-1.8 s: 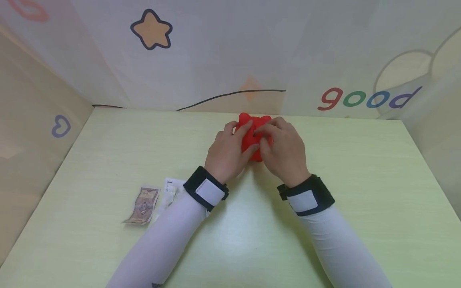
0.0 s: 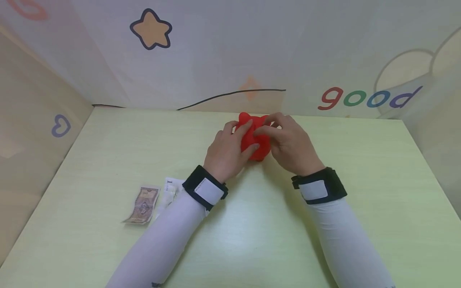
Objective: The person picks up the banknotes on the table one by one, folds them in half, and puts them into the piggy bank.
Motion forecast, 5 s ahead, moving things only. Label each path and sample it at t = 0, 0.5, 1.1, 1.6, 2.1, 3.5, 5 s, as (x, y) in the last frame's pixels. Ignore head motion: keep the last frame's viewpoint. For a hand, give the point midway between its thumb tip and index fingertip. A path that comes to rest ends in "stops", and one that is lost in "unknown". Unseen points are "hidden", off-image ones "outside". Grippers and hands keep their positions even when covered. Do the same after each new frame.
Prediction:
white printed banknote: (171, 192) (171, 192) (171, 192) (171, 192) (171, 192) (169, 203) (191, 193)
left hand: (255, 138) (256, 137) (255, 137) (255, 137) (231, 149) (179, 174) (189, 168)
right hand: (263, 138) (263, 138) (264, 136) (257, 134) (233, 147) (193, 182) (204, 168)

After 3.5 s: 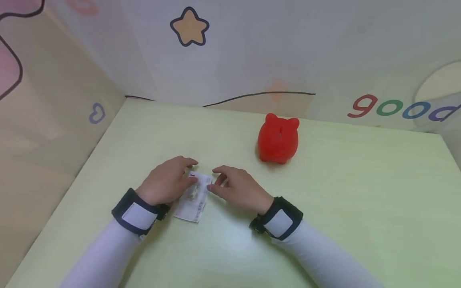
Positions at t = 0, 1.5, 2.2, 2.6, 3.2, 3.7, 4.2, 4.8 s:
white printed banknote: (193, 197) (217, 188) (265, 158) (287, 147) (288, 142) (288, 140) (285, 137) (285, 136)
left hand: (203, 170) (215, 165) (256, 135) (278, 125) stops
right hand: (216, 179) (229, 165) (276, 135) (299, 125) (305, 122) (306, 122) (298, 128) (298, 129)

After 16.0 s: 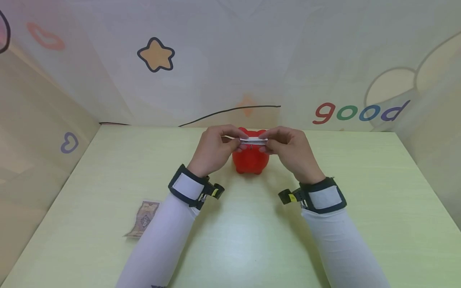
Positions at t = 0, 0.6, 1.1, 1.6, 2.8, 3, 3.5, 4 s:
left hand: (247, 139) (248, 140) (250, 139) (251, 143) (254, 147) (253, 147) (252, 144) (252, 141)

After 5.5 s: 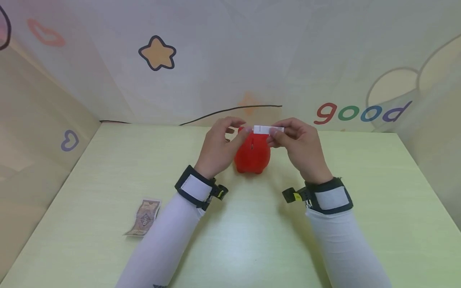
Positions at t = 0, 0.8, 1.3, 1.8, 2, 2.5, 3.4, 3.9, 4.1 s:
white printed banknote: (268, 130) (272, 128) (273, 131) (268, 138) (266, 137) (264, 140) (254, 140) (254, 141) (258, 133)
left hand: (250, 129) (256, 146) stops
right hand: (272, 129) (275, 129) (276, 130) (269, 135) (267, 135) (263, 138) (257, 136) stops

